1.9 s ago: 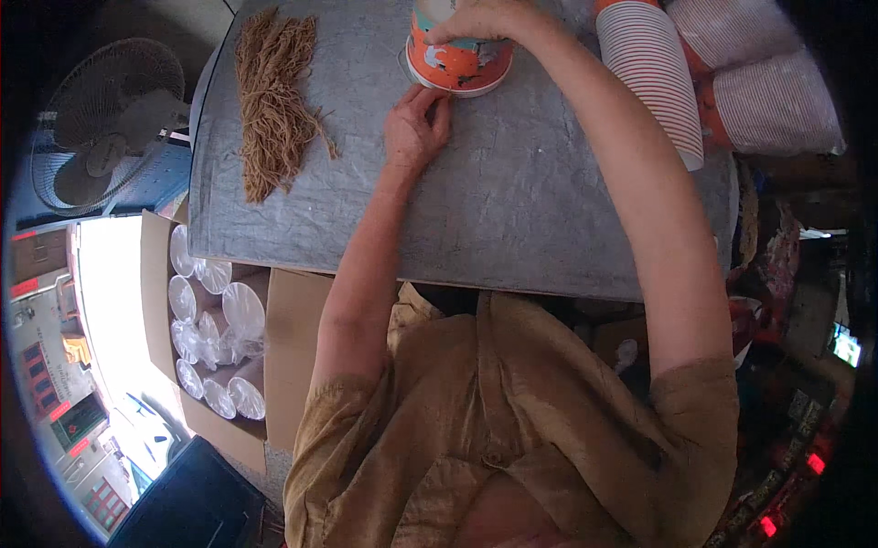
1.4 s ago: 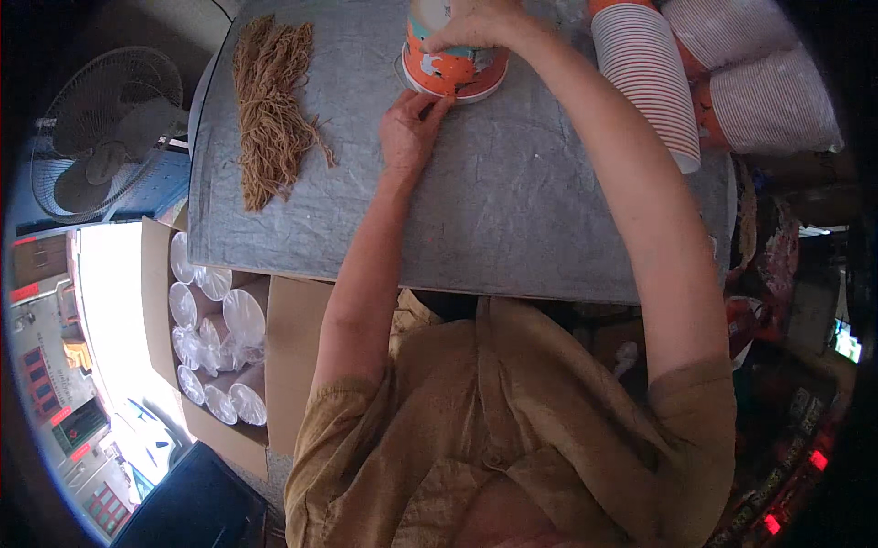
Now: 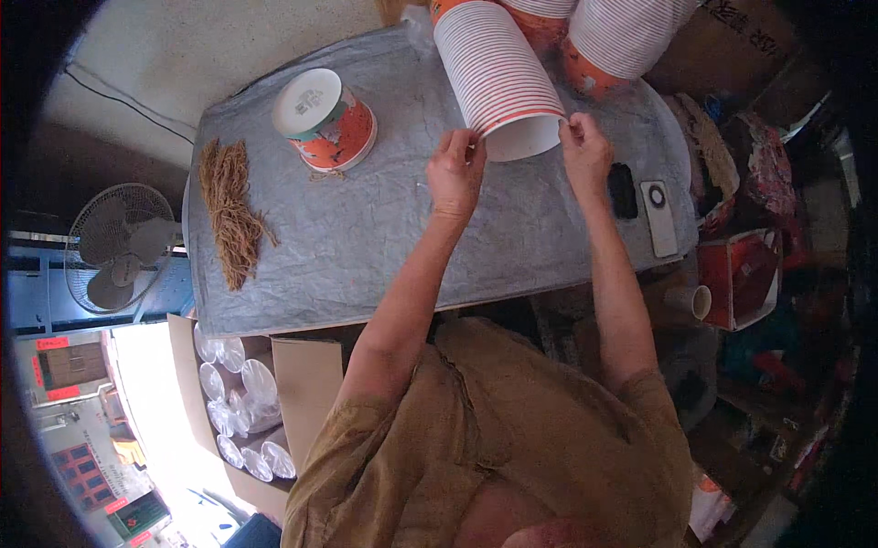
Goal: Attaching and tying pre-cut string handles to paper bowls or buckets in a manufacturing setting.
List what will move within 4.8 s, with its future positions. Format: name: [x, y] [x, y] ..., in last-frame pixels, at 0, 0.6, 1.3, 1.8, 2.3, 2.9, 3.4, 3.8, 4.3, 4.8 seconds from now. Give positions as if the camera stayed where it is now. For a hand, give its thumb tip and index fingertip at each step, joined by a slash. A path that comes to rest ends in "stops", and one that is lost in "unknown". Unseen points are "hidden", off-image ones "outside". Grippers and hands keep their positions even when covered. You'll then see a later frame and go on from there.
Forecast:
orange paper bucket with white interior: [523, 136] [514, 215] [411, 237] [398, 227] stops
piece of brown twine: hidden hidden hidden hidden hidden [369, 313] [430, 336] [428, 325] [431, 322] [485, 277]
left hand: [482, 144]/[475, 140] [461, 210]/[454, 182] [356, 226]/[365, 214] [289, 236]/[287, 230] [266, 230]/[261, 225] [421, 350]/[422, 343] [420, 337]/[420, 332] [413, 329]/[411, 323] [417, 330]/[414, 326] [387, 294]/[388, 284]
right hand: [561, 127]/[572, 126] [571, 252]/[577, 165] [436, 303]/[471, 223] [465, 279]/[466, 260] [467, 268]/[464, 262] [417, 318]/[409, 313] [436, 341]/[440, 338] [441, 326]/[442, 326] [447, 316]/[446, 317] [502, 269]/[500, 265]

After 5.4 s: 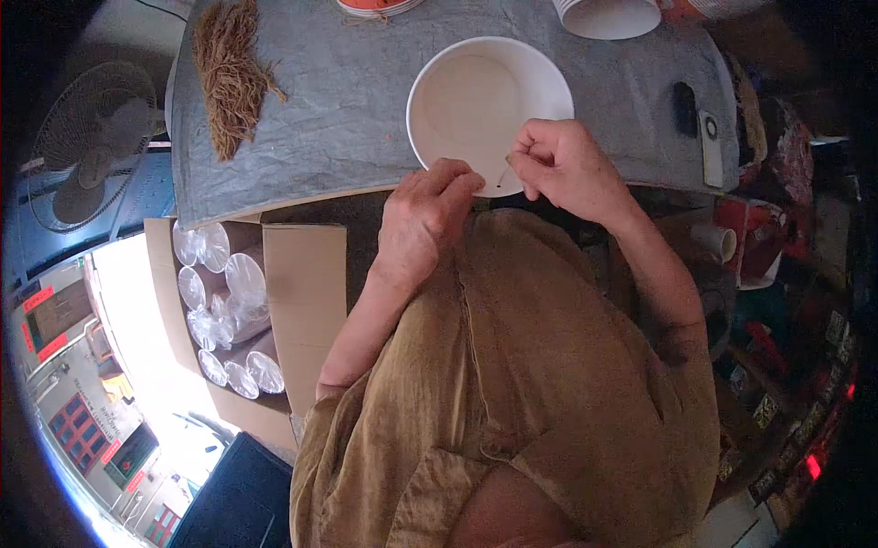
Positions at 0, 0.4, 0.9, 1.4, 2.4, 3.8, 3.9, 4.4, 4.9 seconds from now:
orange paper bucket with white interior: [488, 114] [496, 116] [498, 115] [496, 112] [497, 111] [493, 108] [495, 107] [470, 85] [490, 91]
piece of brown twine: [508, 164] [510, 167] [510, 168] [511, 166] [508, 168] [506, 167] [506, 166] [516, 123] [519, 64]
left hand: [464, 197]/[476, 183] [470, 198]/[477, 185] [473, 197]/[480, 185] [479, 196]/[489, 182] [481, 194]/[490, 176] [475, 195]/[492, 181] [473, 196]/[493, 179] [464, 140]/[479, 130] [487, 103]/[494, 93]
right hand: [515, 160]/[523, 168] [515, 164]/[523, 171] [517, 165]/[527, 171] [518, 163]/[529, 169] [515, 162]/[524, 169] [510, 160]/[519, 166] [510, 161]/[516, 166] [523, 121]/[515, 97] [506, 108]/[523, 77]

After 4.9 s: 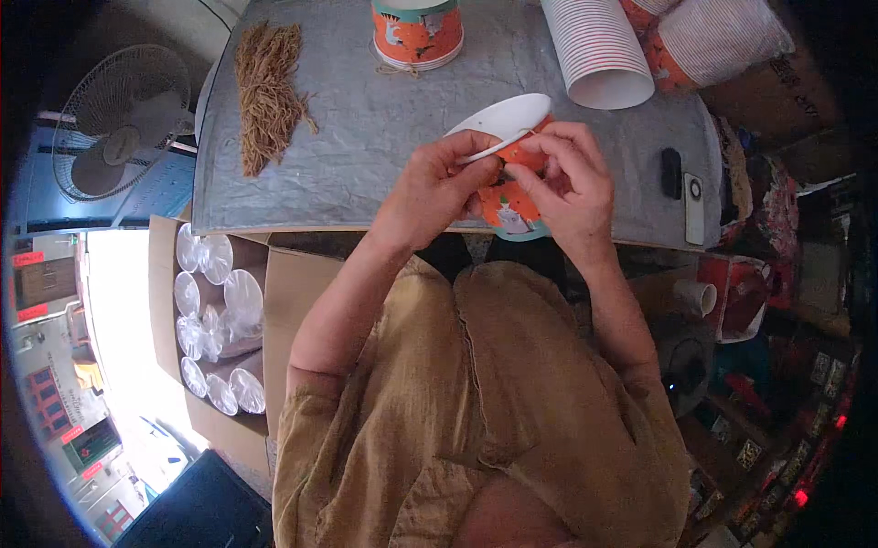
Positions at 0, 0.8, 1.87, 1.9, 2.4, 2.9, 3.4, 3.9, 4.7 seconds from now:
orange paper bucket with white interior: [502, 153] [483, 133] [451, 110] stops
piece of brown twine: [528, 133] [523, 130] [535, 167] [533, 167] [532, 167] [526, 166] [524, 158] [514, 168] [501, 170]
left hand: [500, 164]/[505, 155] [501, 161]/[504, 151] [520, 174]/[524, 177] [519, 173]/[521, 177] [523, 170]/[517, 176] [526, 148]/[523, 171] [503, 157]/[504, 173] [496, 172]/[499, 169] [487, 172]/[486, 161]
right hand: [514, 169]/[531, 144] [523, 148]/[532, 142] [557, 164]/[548, 168] [557, 161]/[547, 165] [541, 169]/[538, 171] [552, 166]/[547, 164] [547, 149]/[543, 157] [535, 149]/[527, 157] [506, 159]/[509, 170]

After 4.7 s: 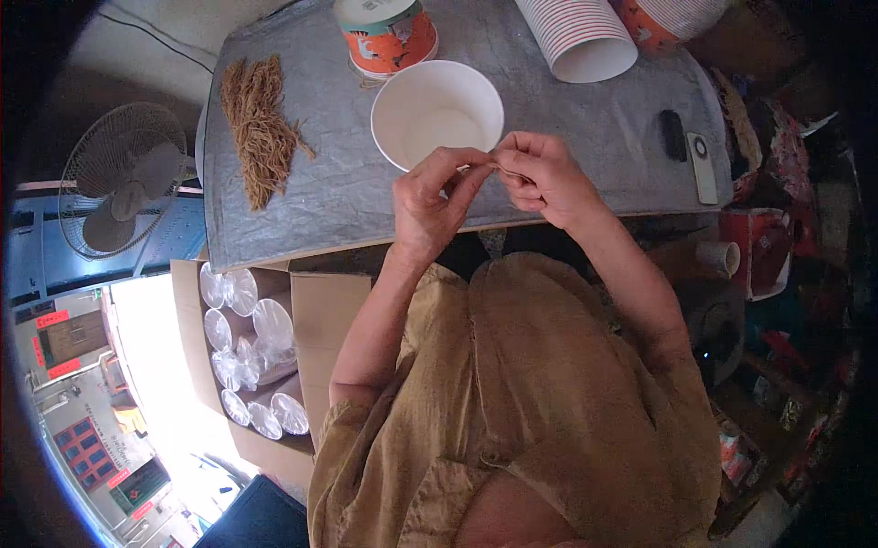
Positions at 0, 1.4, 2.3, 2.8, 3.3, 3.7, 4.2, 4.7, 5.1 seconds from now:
piece of brown twine: [495, 166] [491, 162] [492, 171] [492, 170] [488, 165] [494, 159] [497, 145] [497, 162] [514, 151]
left hand: [481, 170]/[479, 160] [484, 165]/[482, 160] [485, 176]/[482, 169] [483, 173]/[480, 172] [480, 169]/[480, 168] [478, 167]/[482, 154] [489, 169]/[490, 149] [477, 183]/[475, 173] [468, 185]/[467, 177]
right hand: [498, 153]/[503, 164] [501, 163]/[496, 164] [501, 167]/[491, 168] [502, 165]/[497, 171] [496, 161]/[490, 160] [505, 150]/[498, 148] [506, 140]/[499, 140] [514, 159]/[513, 158] [557, 135]/[548, 136]

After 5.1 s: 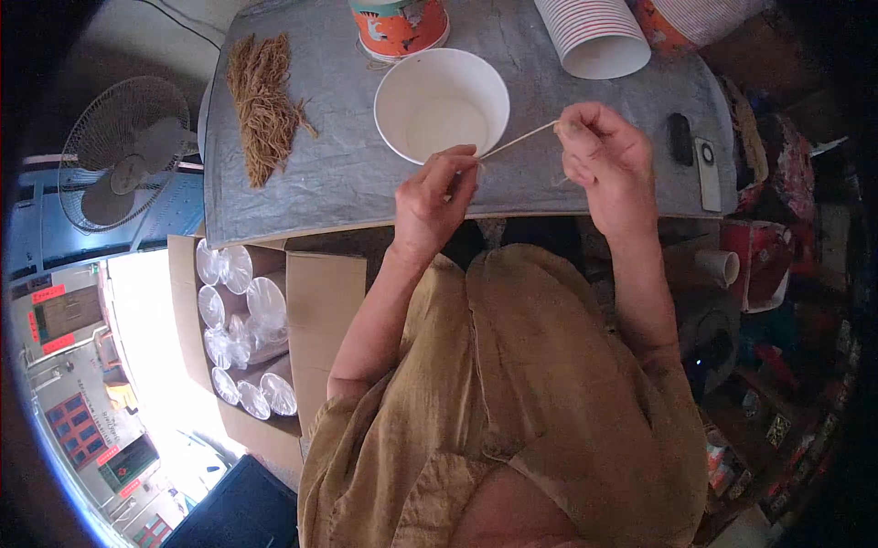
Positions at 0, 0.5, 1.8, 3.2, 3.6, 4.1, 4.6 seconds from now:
orange paper bucket with white interior: [442, 107] [442, 107] [414, 98] [409, 105] [409, 105] [417, 109] [437, 146]
piece of brown twine: [520, 140] [520, 140] [528, 121] [489, 187] [487, 199] [410, 51] [469, 119]
left hand: [470, 171]/[470, 163] [468, 177]/[465, 140] [432, 158]/[430, 149] [471, 202]/[467, 196] [467, 206]/[462, 200] [412, 172]/[409, 158] [419, 215]/[420, 206]
right hand: [565, 126]/[555, 126] [568, 135]/[560, 135] [586, 143]/[566, 114] [504, 180]/[493, 179] [501, 189]/[502, 187] [413, 48]/[411, 43] [468, 173]/[476, 171]

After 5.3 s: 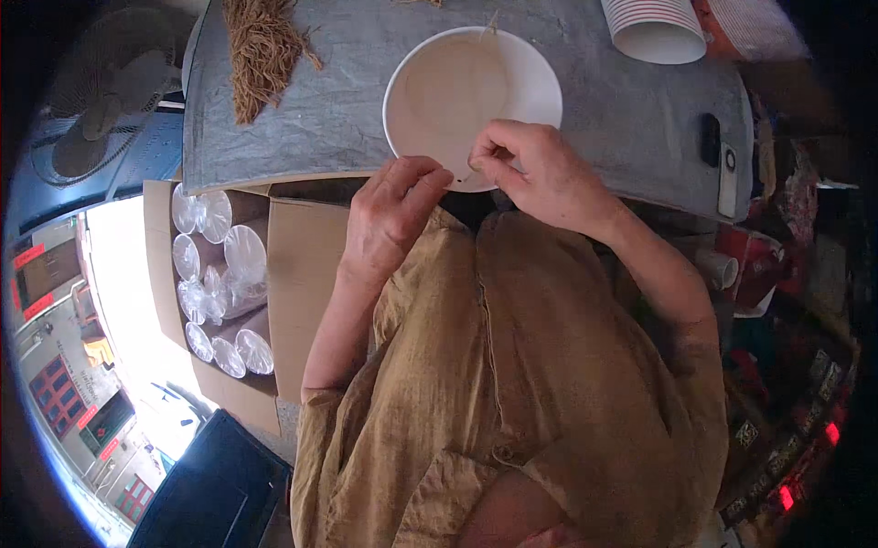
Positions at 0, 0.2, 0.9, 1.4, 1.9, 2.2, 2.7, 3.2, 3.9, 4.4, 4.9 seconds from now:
piece of brown twine: [462, 89] [454, 93] [484, 97] [487, 96] [483, 100] [482, 100] [481, 99] [481, 99] [481, 98] [475, 94] [474, 94]

